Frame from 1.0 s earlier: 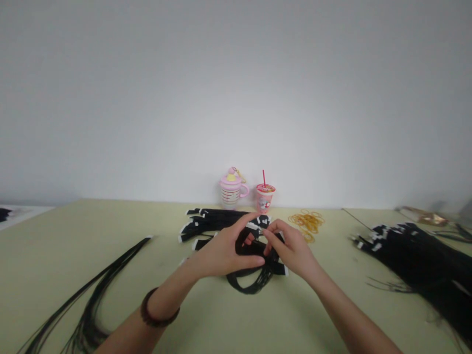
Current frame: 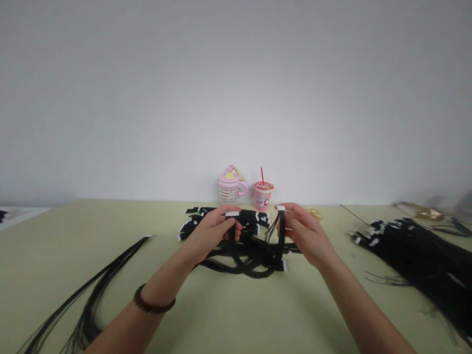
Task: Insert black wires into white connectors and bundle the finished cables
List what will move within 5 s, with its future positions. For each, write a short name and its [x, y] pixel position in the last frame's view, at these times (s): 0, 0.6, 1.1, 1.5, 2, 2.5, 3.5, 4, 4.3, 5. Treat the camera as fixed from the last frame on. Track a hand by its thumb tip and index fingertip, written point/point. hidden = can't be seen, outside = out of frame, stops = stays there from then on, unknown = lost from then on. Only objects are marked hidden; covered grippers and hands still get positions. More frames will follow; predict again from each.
black multi-wire cable with white connectors: [257, 267] [257, 261] [252, 274] [244, 280] [248, 267] [255, 261] [243, 213] [247, 207] [244, 202] [245, 215]
left hand: [242, 219]/[242, 212] [252, 228]/[253, 229] [262, 234]/[264, 237] [248, 223]/[246, 233] [243, 216]/[234, 215] [233, 207]/[237, 211] [180, 182]/[181, 192] [190, 184]/[185, 191] [187, 185]/[187, 196] [190, 186]/[184, 192]
right hand: [281, 214]/[276, 211] [278, 215]/[280, 215] [261, 230]/[261, 229] [246, 259]/[249, 227] [264, 225]/[262, 217] [279, 216]/[278, 211] [299, 202]/[302, 206] [302, 201]/[304, 204] [301, 199]/[302, 201] [300, 200]/[300, 197]

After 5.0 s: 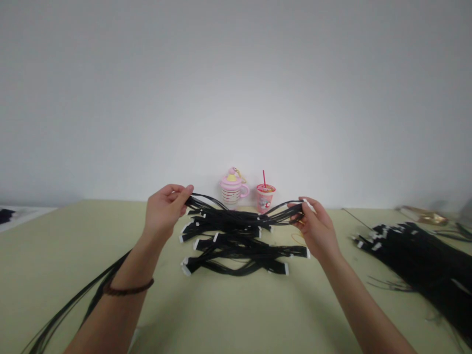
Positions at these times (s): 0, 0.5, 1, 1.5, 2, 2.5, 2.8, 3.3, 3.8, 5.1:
black multi-wire cable with white connectors: [247, 217] [249, 246] [253, 244] [264, 231] [249, 212] [247, 214] [247, 215] [253, 228] [251, 242] [250, 288]
left hand: [193, 187]/[187, 194] [213, 199]/[204, 206] [230, 208]/[223, 208] [235, 231]/[237, 223] [219, 217]/[223, 218] [214, 216]/[217, 217] [216, 215]/[218, 219] [217, 227]/[221, 216] [213, 209]/[214, 185] [238, 232]/[239, 235]
right hand: [302, 202]/[302, 200] [293, 208]/[290, 209] [295, 206]/[295, 211] [305, 207]/[308, 204] [293, 213]/[299, 210] [292, 212]/[297, 210] [293, 211]/[296, 209] [296, 209]/[297, 208] [297, 205]/[296, 207] [254, 237]/[255, 240]

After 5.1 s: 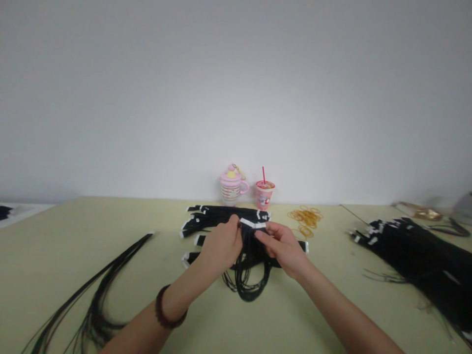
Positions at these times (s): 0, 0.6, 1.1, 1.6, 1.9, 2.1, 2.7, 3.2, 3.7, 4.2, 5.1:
black multi-wire cable with white connectors: [251, 280] [257, 282] [253, 289] [252, 265] [251, 264] [253, 270] [253, 278] [267, 275] [258, 270] [260, 256] [252, 286]
left hand: [238, 227]/[239, 231] [246, 232]/[248, 234] [258, 230]/[256, 233] [243, 210]/[239, 217] [240, 206]/[235, 211] [247, 213]/[240, 220] [257, 232]/[253, 238] [269, 250]/[263, 256] [261, 226]/[249, 212] [247, 229]/[247, 215] [257, 233]/[253, 241]
right hand: [255, 232]/[255, 235] [255, 231]/[253, 234] [257, 233]/[255, 237] [274, 213]/[266, 215] [277, 210]/[268, 213] [272, 213]/[266, 218] [265, 221]/[260, 222] [269, 218]/[262, 221] [266, 220]/[260, 224] [272, 212]/[266, 219] [261, 231]/[256, 234]

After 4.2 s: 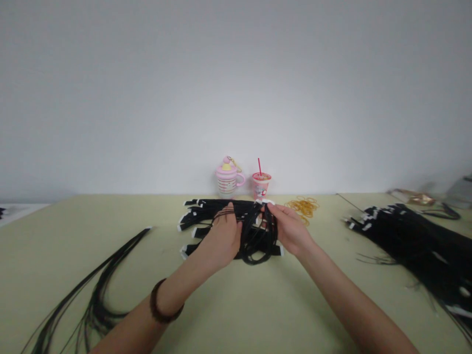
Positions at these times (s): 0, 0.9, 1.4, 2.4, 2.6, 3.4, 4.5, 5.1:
black multi-wire cable with white connectors: [255, 246] [247, 274] [233, 230] [216, 208] [215, 203] [217, 198] [211, 191] [213, 187]
left hand: [243, 220]/[243, 207] [251, 224]/[248, 232] [206, 188]/[203, 196] [152, 180]/[157, 176] [150, 180]/[155, 176] [150, 181]/[155, 170] [137, 168]/[133, 174] [133, 168]/[126, 174]
right hand: [266, 202]/[261, 210] [255, 222]/[251, 225] [268, 239]/[263, 237] [267, 234]/[260, 219] [271, 222]/[266, 215] [272, 215]/[271, 212] [276, 220]/[277, 215] [279, 214]/[282, 212]

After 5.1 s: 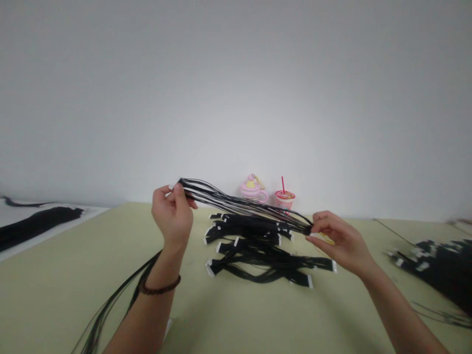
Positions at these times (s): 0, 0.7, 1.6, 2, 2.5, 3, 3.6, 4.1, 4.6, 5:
black multi-wire cable with white connectors: [243, 205] [253, 224] [261, 212] [266, 210] [284, 215] [276, 212] [256, 209] [262, 225] [269, 207] [264, 208]
left hand: [182, 185]/[177, 190] [206, 201]/[207, 193] [212, 200]/[213, 200] [217, 197]/[218, 199] [230, 208]/[226, 216] [221, 204]/[216, 211] [195, 196]/[192, 200] [202, 203]/[199, 196] [207, 198]/[206, 200] [214, 196]/[206, 208]
right hand: [308, 237]/[312, 235] [310, 230]/[318, 234] [320, 227]/[322, 228] [323, 223]/[321, 224] [356, 212]/[352, 211] [349, 214]/[347, 210] [330, 223]/[333, 214] [328, 222]/[327, 213] [336, 210]/[336, 219] [328, 219]/[326, 224]

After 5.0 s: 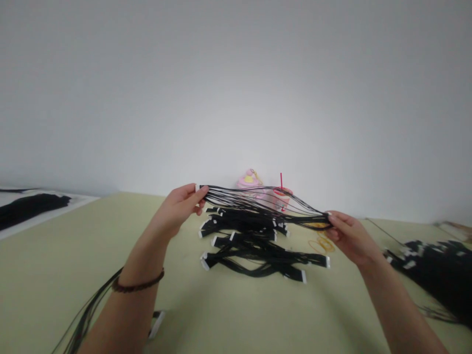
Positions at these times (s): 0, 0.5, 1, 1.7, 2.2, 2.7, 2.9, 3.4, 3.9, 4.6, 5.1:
black multi-wire cable with white connectors: [264, 203] [268, 204] [262, 205] [256, 213] [258, 207] [260, 205] [259, 206] [262, 209] [264, 255] [265, 263] [266, 265]
left hand: [212, 189]/[204, 201] [213, 184]/[206, 199] [205, 181]/[197, 202] [200, 180]/[201, 197] [206, 181]/[204, 197] [209, 183]/[207, 191] [206, 182]/[204, 188] [208, 193]/[204, 190] [271, 226]/[275, 233] [281, 249]/[279, 256] [286, 248]/[282, 250]
right hand: [327, 217]/[325, 221] [330, 207]/[327, 222] [324, 213]/[326, 232] [307, 244]/[314, 241] [303, 224]/[317, 232] [308, 224]/[319, 228] [309, 229]/[314, 227] [322, 216]/[320, 215] [297, 237]/[294, 236] [289, 245]/[286, 249] [288, 240]/[286, 242]

